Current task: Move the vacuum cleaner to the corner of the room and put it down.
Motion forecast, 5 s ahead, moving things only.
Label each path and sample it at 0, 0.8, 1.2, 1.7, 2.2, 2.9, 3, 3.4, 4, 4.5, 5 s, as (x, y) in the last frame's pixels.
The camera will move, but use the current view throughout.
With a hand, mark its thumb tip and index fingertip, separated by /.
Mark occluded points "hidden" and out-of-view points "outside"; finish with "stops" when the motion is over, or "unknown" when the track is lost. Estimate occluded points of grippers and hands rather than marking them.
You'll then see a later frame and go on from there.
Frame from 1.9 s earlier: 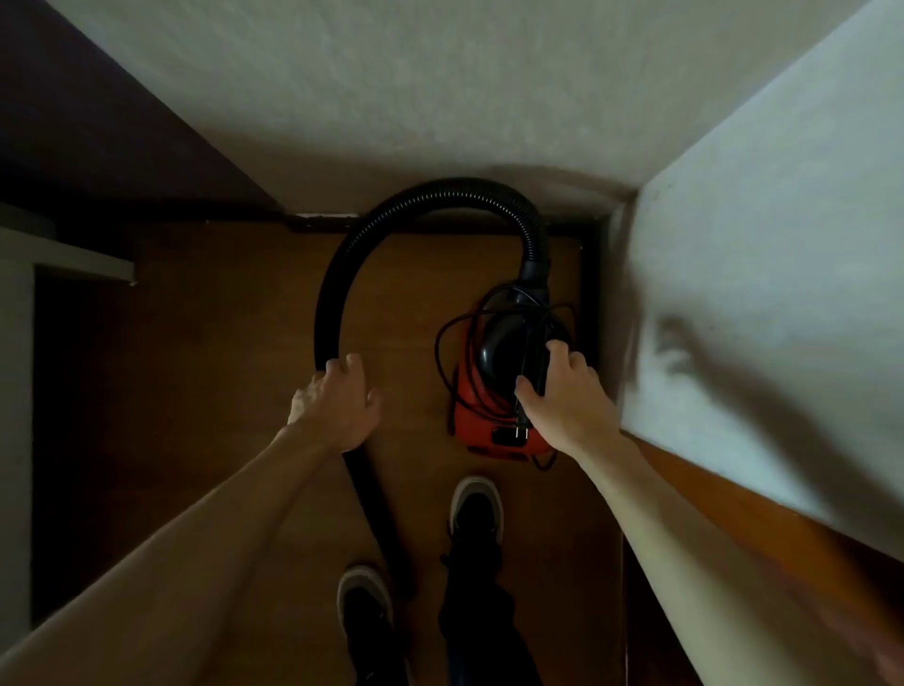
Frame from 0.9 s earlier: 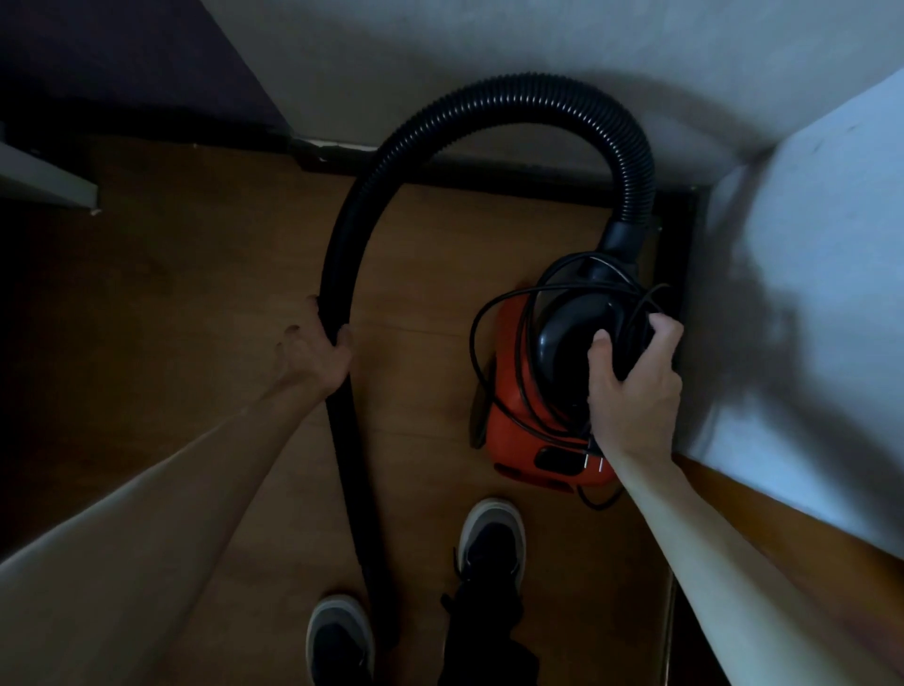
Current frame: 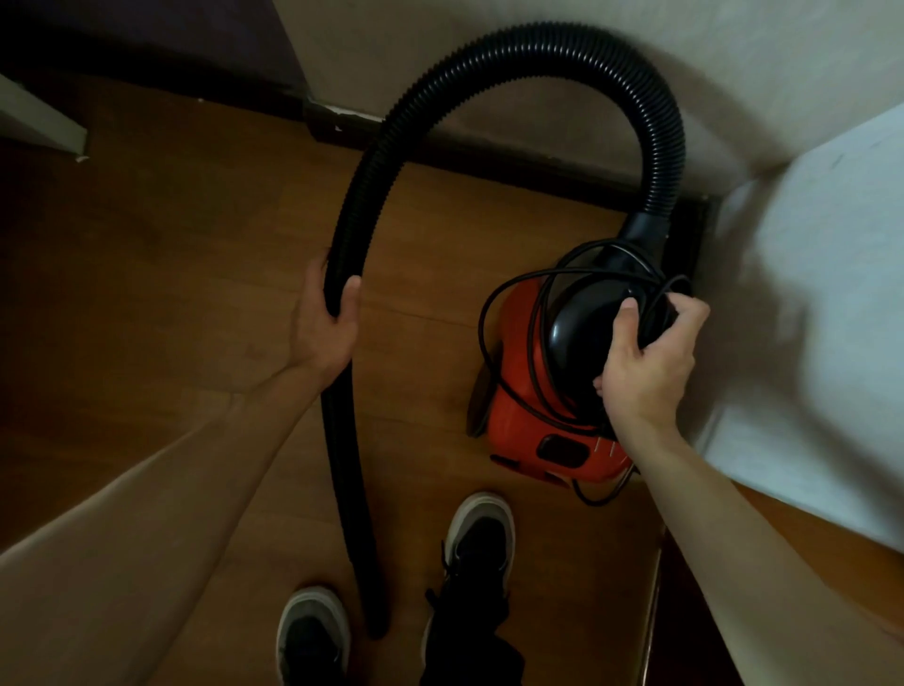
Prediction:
red and black vacuum cleaner with hose: (572, 371) (255, 475) hidden hidden hidden hidden hidden hidden hidden hidden hidden
left hand: (353, 274)/(332, 247) outside unknown
right hand: (631, 300)/(657, 294) (320, 112)/(441, 82) unknown

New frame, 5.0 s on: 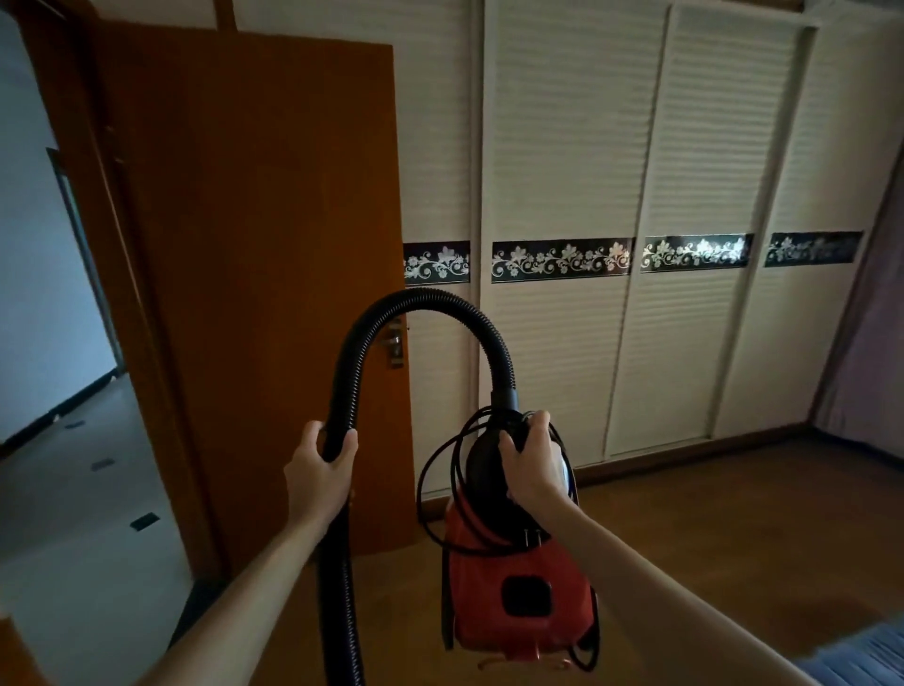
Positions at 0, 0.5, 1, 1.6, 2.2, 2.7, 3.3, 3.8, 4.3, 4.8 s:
red and black vacuum cleaner with hose: (514, 542) (512, 434) (525, 378) (567, 350) (661, 349) (723, 338) (783, 329) (853, 331) outside outside
black power plug with cord: (530, 535) hidden hidden (578, 350) (668, 348) (732, 339) hidden hidden hidden hidden
left hand: (356, 431)/(342, 424) (412, 366)/(402, 365) (448, 317)/(440, 319) (518, 296)/(512, 298) (620, 297)/(614, 298) (685, 293)/(680, 294) (758, 289)/(755, 290) (824, 292)/(820, 293) outside/(900, 293) outside
right hand: (508, 431)/(522, 426) (509, 370)/(519, 369) (527, 330)/(534, 331) (580, 315)/(586, 317) (679, 316)/(685, 316) (744, 309)/(751, 309) (812, 304)/(818, 303) (884, 305)/(891, 305) outside outside

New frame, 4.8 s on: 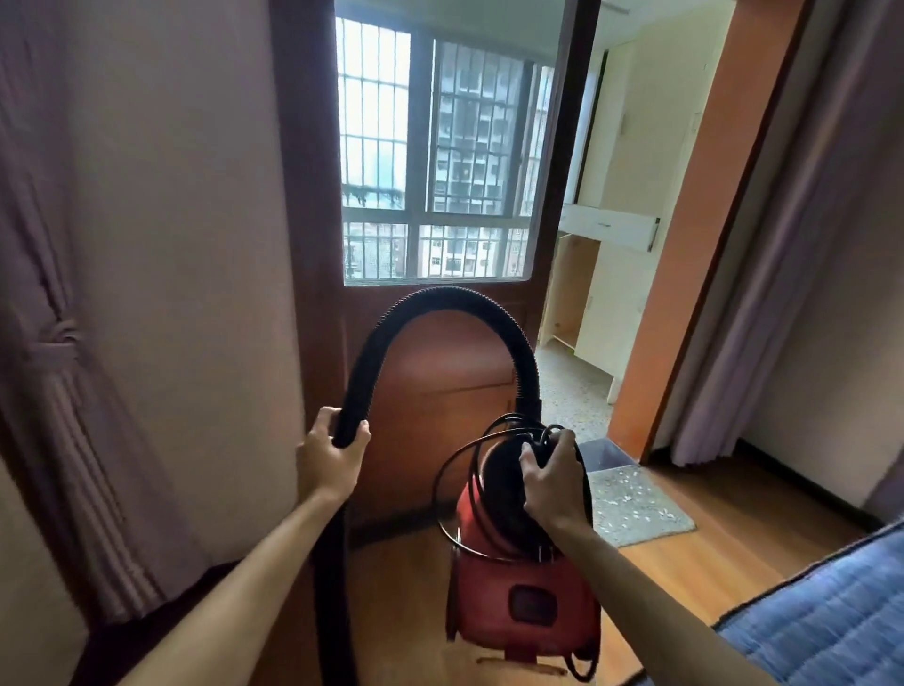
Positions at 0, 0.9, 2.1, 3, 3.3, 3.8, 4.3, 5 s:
red and black vacuum cleaner with hose: (523, 549) (619, 398) (763, 388) (839, 380) (838, 385) (840, 393) (835, 417) (777, 468)
black power plug with cord: hidden (630, 404) (771, 384) (846, 376) (846, 380) (847, 389) hidden hidden
left hand: (362, 422)/(351, 425) (550, 326)/(545, 327) (721, 319)/(715, 319) (791, 320)/(784, 321) (796, 330)/(790, 331) (800, 347)/(792, 348) (775, 375)/(769, 375) (728, 440)/(720, 443)
right hand: (525, 446)/(542, 445) (638, 356)/(649, 355) (790, 352)/(802, 356) (859, 351)/(869, 353) (859, 358)/(867, 360) (855, 374)/(862, 376) (834, 401)/(840, 405) (774, 451)/(778, 451)

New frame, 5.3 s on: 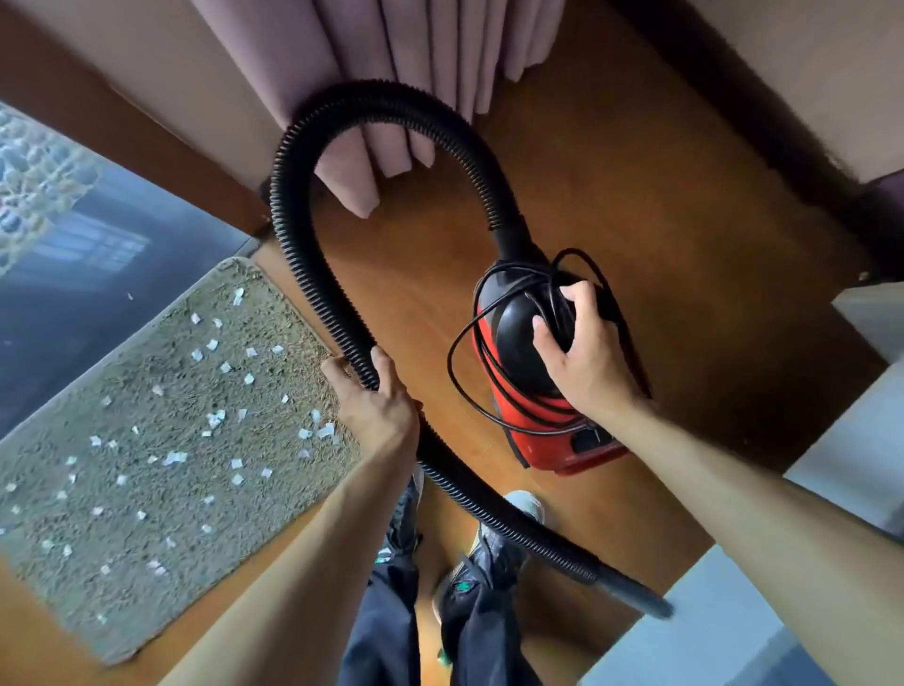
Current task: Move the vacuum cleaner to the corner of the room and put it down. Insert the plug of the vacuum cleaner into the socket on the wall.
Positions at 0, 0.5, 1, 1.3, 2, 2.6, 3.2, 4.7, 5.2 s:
red and black vacuum cleaner with hose: (551, 371) (546, 321) (549, 317) (550, 317) (574, 323) stops
left hand: (378, 345)/(356, 355) (403, 333)/(381, 335) (411, 346)/(385, 340) (397, 363)/(374, 369) (438, 262)/(349, 174) unknown
right hand: (541, 320)/(558, 304) (542, 275)/(558, 259) (557, 274)/(572, 259) (556, 273)/(573, 258) (629, 259)/(653, 186) unknown

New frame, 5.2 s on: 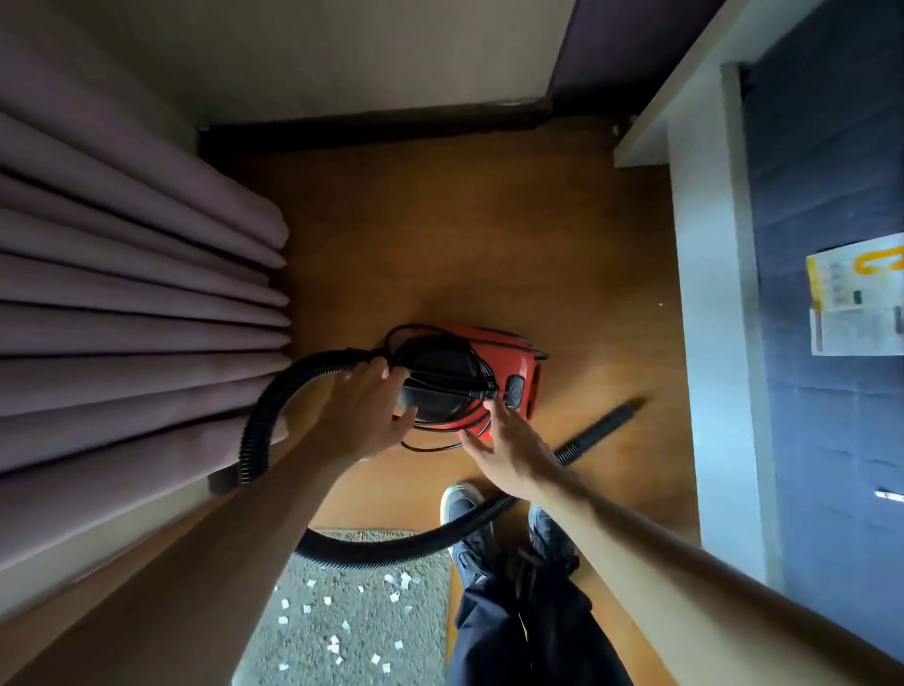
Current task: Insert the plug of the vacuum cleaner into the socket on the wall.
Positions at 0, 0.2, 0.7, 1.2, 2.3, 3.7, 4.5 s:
black power plug with cord: (484, 389) (484, 389) (495, 389) (500, 300) hidden hidden hidden
left hand: (418, 403)/(406, 368) (416, 407)/(411, 372) (400, 402)/(404, 380) (419, 354)/(421, 351) outside unknown
right hand: (457, 428)/(482, 396) (466, 394)/(463, 412) (489, 382)/(485, 393) (486, 292)/(479, 306) unknown

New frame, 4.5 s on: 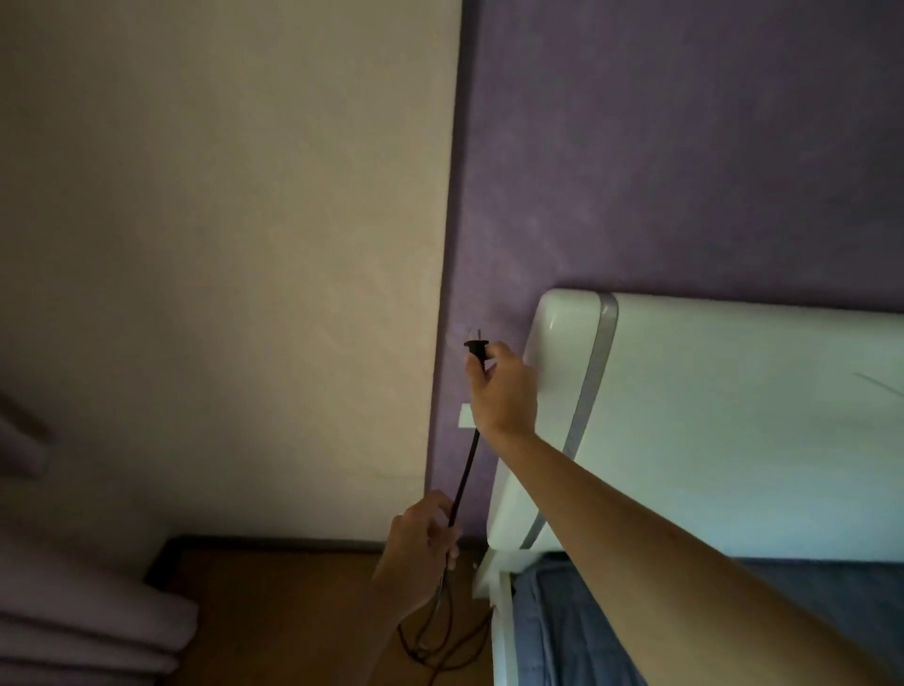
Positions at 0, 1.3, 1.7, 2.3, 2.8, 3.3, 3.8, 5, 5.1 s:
black power plug with cord: (477, 348) (484, 431) (487, 429) (484, 427) (483, 421) (481, 417) (483, 416) (424, 617) (424, 617)
left hand: (452, 523)/(457, 524) (455, 577)/(456, 578) (453, 574)/(456, 574) (454, 567)/(458, 566) (465, 563)/(468, 562) (465, 552)/(468, 551) (455, 549)/(457, 547) outside/(25, 492) outside
right hand: (473, 348)/(477, 350) (478, 436)/(489, 437) (479, 439)/(488, 437) (479, 437)/(489, 433) (477, 437)/(490, 421) (479, 425)/(500, 408) (481, 429)/(498, 411) (351, 671)/(384, 458) outside/(392, 523)

